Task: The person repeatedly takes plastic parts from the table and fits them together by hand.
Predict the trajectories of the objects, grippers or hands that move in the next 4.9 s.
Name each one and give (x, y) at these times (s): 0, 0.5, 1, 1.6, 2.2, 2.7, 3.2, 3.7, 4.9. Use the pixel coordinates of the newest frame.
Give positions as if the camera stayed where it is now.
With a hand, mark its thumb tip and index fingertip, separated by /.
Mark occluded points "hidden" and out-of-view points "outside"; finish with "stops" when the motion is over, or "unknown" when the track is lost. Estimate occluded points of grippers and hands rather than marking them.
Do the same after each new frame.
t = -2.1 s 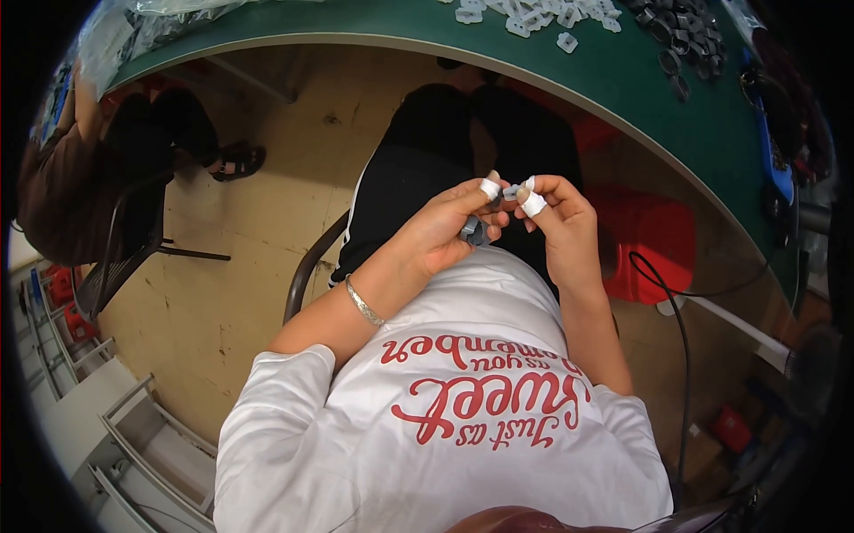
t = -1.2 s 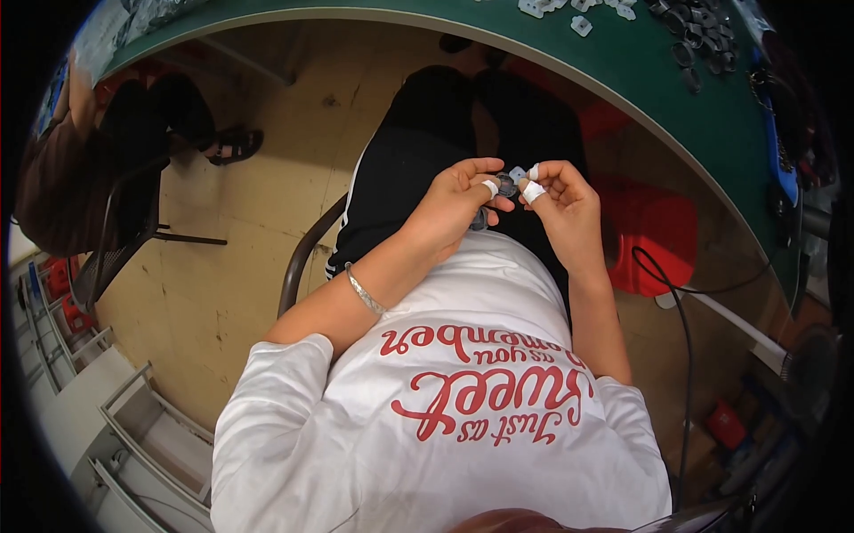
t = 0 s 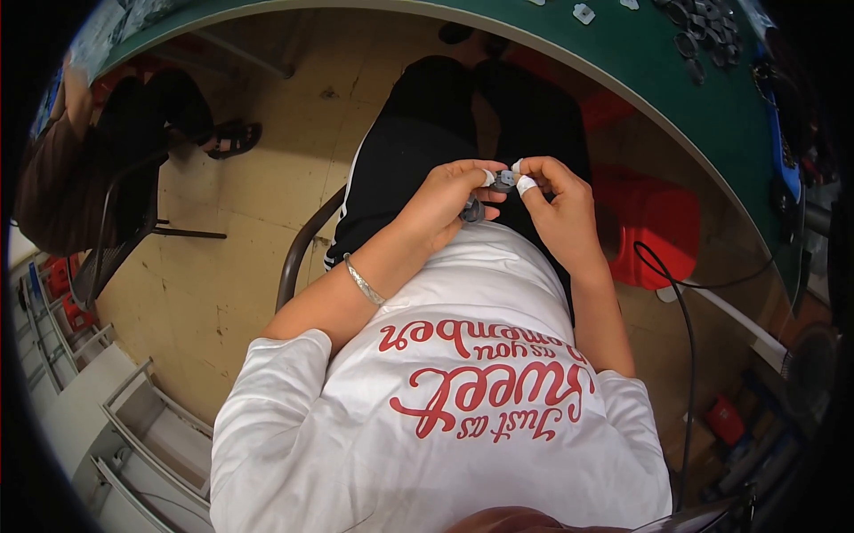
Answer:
left hand: (492, 178)/(503, 171) (493, 181)/(503, 169) (492, 178)/(500, 166) (492, 177)/(496, 163) (489, 176)/(496, 162) (493, 177)/(499, 163) (497, 178)/(503, 168) (493, 178)/(499, 170) (509, 185)/(513, 181)

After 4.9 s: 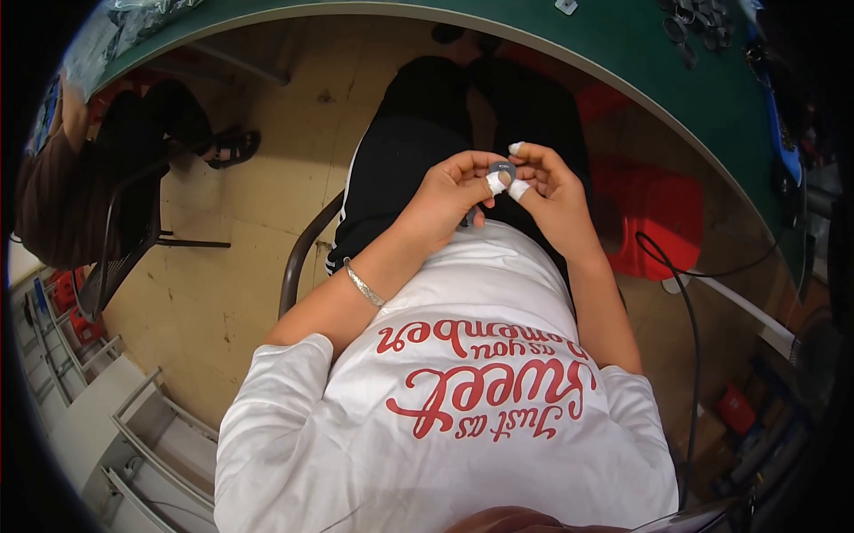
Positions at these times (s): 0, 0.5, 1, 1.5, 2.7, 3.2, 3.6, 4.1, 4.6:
dark grey plastic cap: (502, 171) (507, 173) (505, 170) (516, 132) hidden hidden hidden hidden hidden
left hand: (502, 176)/(506, 173) (511, 192)/(510, 161) (506, 190)/(507, 154) (510, 153)/(515, 112) (484, 142)/(490, 144) (490, 161)/(499, 151) (493, 165)/(502, 152) (489, 164)/(501, 148) (494, 170)/(506, 149)
right hand: (512, 180)/(513, 153) (524, 173)/(522, 154) (534, 161)/(525, 143) (542, 142)/(547, 104) (526, 160)/(525, 143) (526, 170)/(524, 154) (535, 164)/(533, 148) (541, 167)/(533, 150) (526, 175)/(522, 159)

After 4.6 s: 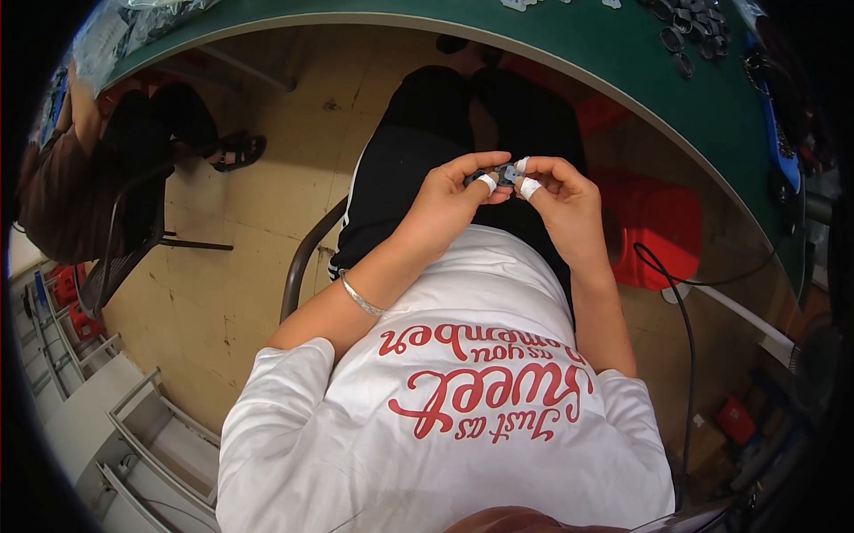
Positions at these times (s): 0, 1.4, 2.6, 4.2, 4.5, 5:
dark grey plastic cap: (504, 175) (497, 191) (506, 185) hidden hidden hidden
translucent white plastic insert: (512, 173) (500, 191) hidden hidden hidden hidden
left hand: (494, 179)/(507, 159) (491, 181)/(502, 179) (501, 203)/(511, 169) (490, 161)/(510, 161) (494, 168)/(508, 167) (490, 179)/(500, 170)
right hand: (525, 184)/(521, 169) (509, 195)/(503, 188) (523, 177)/(519, 159) (531, 176)/(530, 164) (525, 180)/(519, 166) (513, 185)/(509, 176)

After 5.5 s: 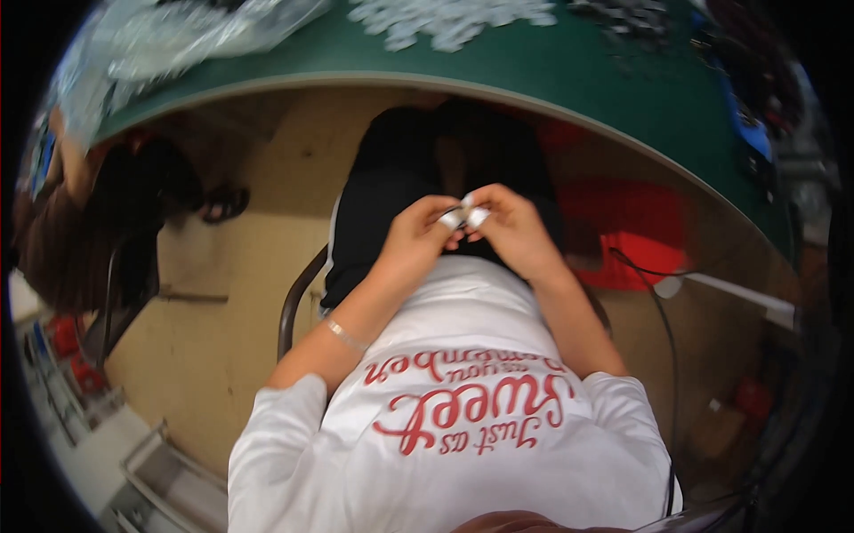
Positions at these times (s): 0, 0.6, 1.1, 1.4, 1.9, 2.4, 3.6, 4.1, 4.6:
left hand: (457, 220)/(463, 209) (450, 207)/(456, 197) (466, 229)/(469, 201) (460, 230)/(472, 202) outside (619, 90)/(623, 77) (453, 207)/(465, 190) (451, 207)/(463, 193) (452, 209)/(459, 201)
right hand: (469, 213)/(465, 205) (483, 202)/(474, 198) (482, 202)/(479, 190) (474, 211)/(477, 190) (654, 81)/(658, 70) (651, 97)/(661, 86) (486, 205)/(483, 194) (475, 206)/(476, 201) (471, 214)/(470, 204)

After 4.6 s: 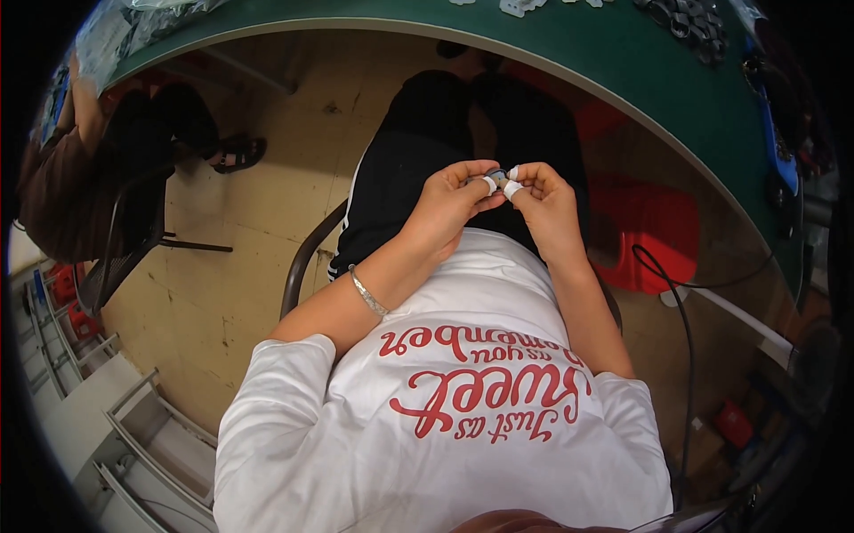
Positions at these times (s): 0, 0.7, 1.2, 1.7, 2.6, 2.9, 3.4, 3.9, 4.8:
dark grey plastic cap: (496, 177) (492, 186) (498, 184) (501, 189) (501, 176) (501, 161) (500, 129) hidden hidden
left hand: (491, 177)/(498, 171) (494, 185)/(497, 176) (495, 188)/(492, 166) (499, 199)/(512, 169) (491, 190)/(504, 161) (490, 190)/(507, 167) (486, 145)/(493, 111) unknown
right hand: (509, 186)/(509, 176) (509, 189)/(503, 180) (517, 181)/(509, 171) (516, 183)/(516, 166) (519, 170)/(515, 153) (511, 177)/(514, 151) (567, 137)/(558, 120) (624, 2)/outside (654, 10)/outside

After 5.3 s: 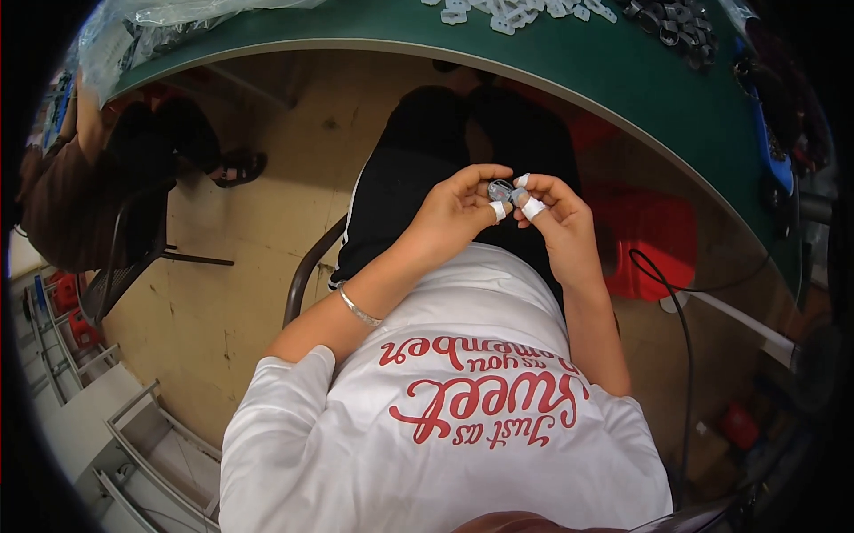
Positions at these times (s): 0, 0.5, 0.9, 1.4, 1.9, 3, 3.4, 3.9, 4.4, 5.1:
handful of dark grey plastic caps: hidden hidden hidden hidden hidden hidden hidden (647, 7) (662, 18) (512, 236)
left hand: (501, 209)/(509, 174) (501, 206)/(502, 177) (501, 205)/(501, 178) (490, 200)/(494, 189) (486, 199)/(492, 181) (486, 149)/(528, 127) outside (666, 59)/(664, 33) (666, 32)/(654, 11) (517, 203)/(535, 219)
right hand: (525, 198)/(518, 183) (516, 193)/(518, 185) (513, 197)/(515, 191) (507, 208)/(501, 194) (504, 204)/(502, 194) (548, 169)/(558, 130) (687, 82)/(697, 74) (685, 78)/(696, 71) (685, 75)/(693, 67) outside

